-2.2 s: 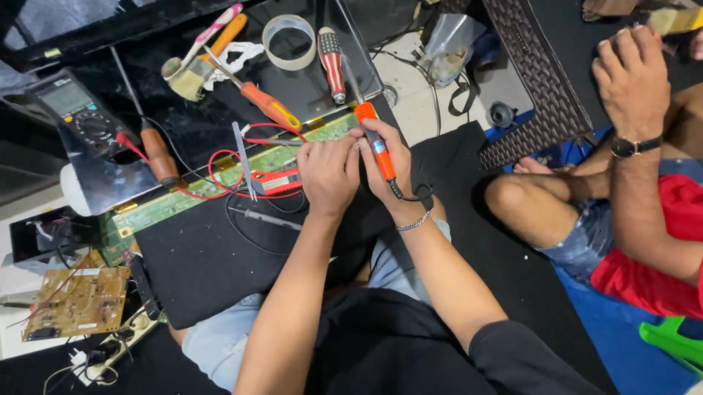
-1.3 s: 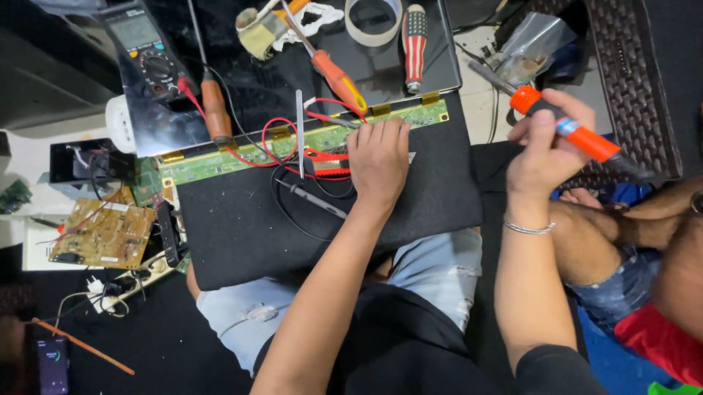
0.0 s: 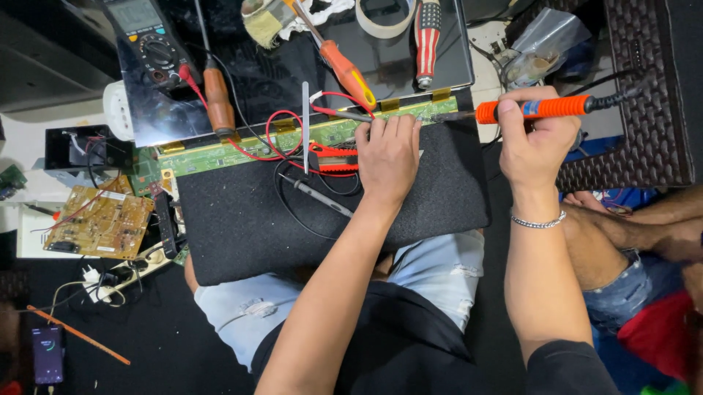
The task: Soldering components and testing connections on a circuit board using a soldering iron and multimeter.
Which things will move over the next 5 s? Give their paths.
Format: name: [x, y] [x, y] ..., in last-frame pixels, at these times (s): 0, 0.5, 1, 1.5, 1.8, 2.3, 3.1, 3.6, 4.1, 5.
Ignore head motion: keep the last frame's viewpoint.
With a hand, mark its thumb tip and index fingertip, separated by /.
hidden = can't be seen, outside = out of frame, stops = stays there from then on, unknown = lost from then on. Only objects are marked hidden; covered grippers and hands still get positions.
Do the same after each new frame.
orange soldering iron: [525, 110] [517, 93] stops
right hand: [507, 105]/[505, 103] [501, 91]/[497, 91] [498, 88]/[493, 93] [495, 87]/[491, 88] [495, 87]/[491, 87] [496, 88]/[492, 88] [496, 89]/[490, 88] [495, 90]/[489, 89] [502, 87]/[496, 87] [501, 86]/[496, 85]

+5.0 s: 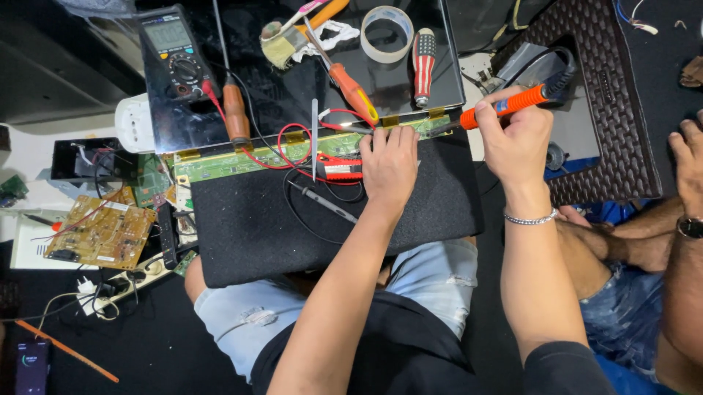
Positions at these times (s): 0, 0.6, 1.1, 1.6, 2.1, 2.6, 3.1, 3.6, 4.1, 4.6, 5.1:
orange soldering iron: [498, 109] [499, 107] [578, 99] [517, 108] [538, 153] [520, 150] [517, 149] [512, 150] [493, 159] [494, 165] [513, 160]
metal tweezers: [314, 139] [314, 139] [314, 139] [314, 139] [314, 139] [338, 127] [300, 93] [434, 165] [435, 160] [430, 170] [433, 165]
thin piece of solder wire: hidden hidden hidden hidden [468, 166] [446, 196] stops
left hand: [420, 130]/[409, 137] [420, 129]/[410, 136] [413, 129]/[408, 126] [428, 128]/[420, 130] [455, 169]/[450, 163] [348, 136]/[330, 131] [306, 118]/[304, 121] [441, 161]/[432, 153] [439, 152]/[431, 145] [453, 170]/[452, 159] [444, 147]/[443, 144]
right hand: [486, 105]/[481, 104] [487, 102]/[483, 101] [569, 89]/[567, 88] [511, 107]/[514, 98] [536, 152]/[542, 137] [510, 153]/[518, 133] [509, 154]/[515, 131] [493, 160]/[512, 138] [473, 164]/[489, 149] [479, 167]/[487, 157] [509, 162]/[503, 145]

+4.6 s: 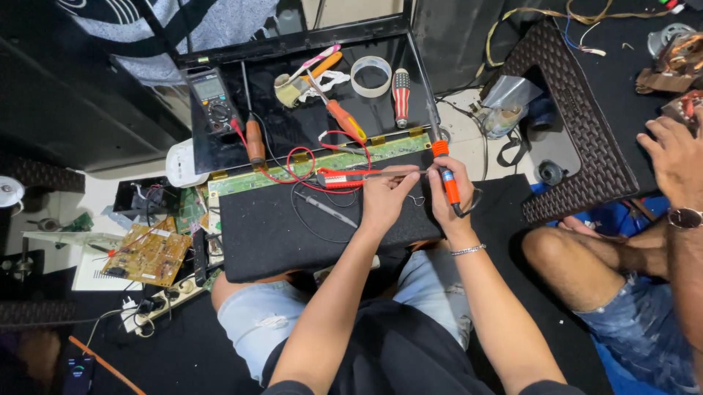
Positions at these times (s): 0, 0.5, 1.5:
orange soldering iron: [445, 167] [460, 162] [453, 165]
metal tweezers: [394, 173] [395, 166] [394, 159]
left hand: [419, 177]/[417, 168] [406, 156]/[404, 154] [406, 154]/[402, 152]
right hand: [434, 169]/[438, 160] [456, 162]/[451, 151] [454, 164]/[445, 155]

